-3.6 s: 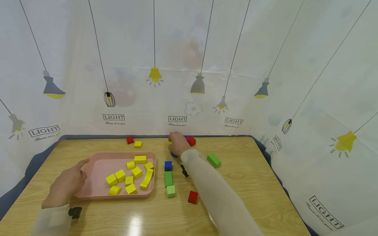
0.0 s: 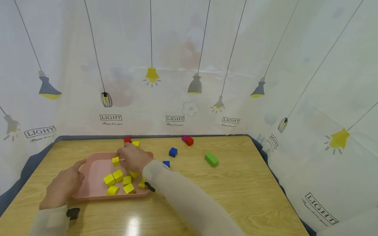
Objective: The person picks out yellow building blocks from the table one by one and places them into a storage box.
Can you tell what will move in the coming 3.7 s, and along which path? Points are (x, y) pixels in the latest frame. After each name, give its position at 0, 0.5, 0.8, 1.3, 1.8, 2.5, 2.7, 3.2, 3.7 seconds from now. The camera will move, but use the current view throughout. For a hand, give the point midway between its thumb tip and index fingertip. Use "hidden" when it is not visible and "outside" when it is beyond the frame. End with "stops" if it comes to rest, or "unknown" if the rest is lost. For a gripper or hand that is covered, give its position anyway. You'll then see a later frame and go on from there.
small yellow block: (136, 144) (136, 144) (136, 144) (137, 143) (146, 146) (157, 151) (161, 152) (159, 150) hidden
right hand: (122, 159) (130, 151) (132, 151) (135, 148) (144, 148) (162, 150) (162, 151) (160, 149) unknown

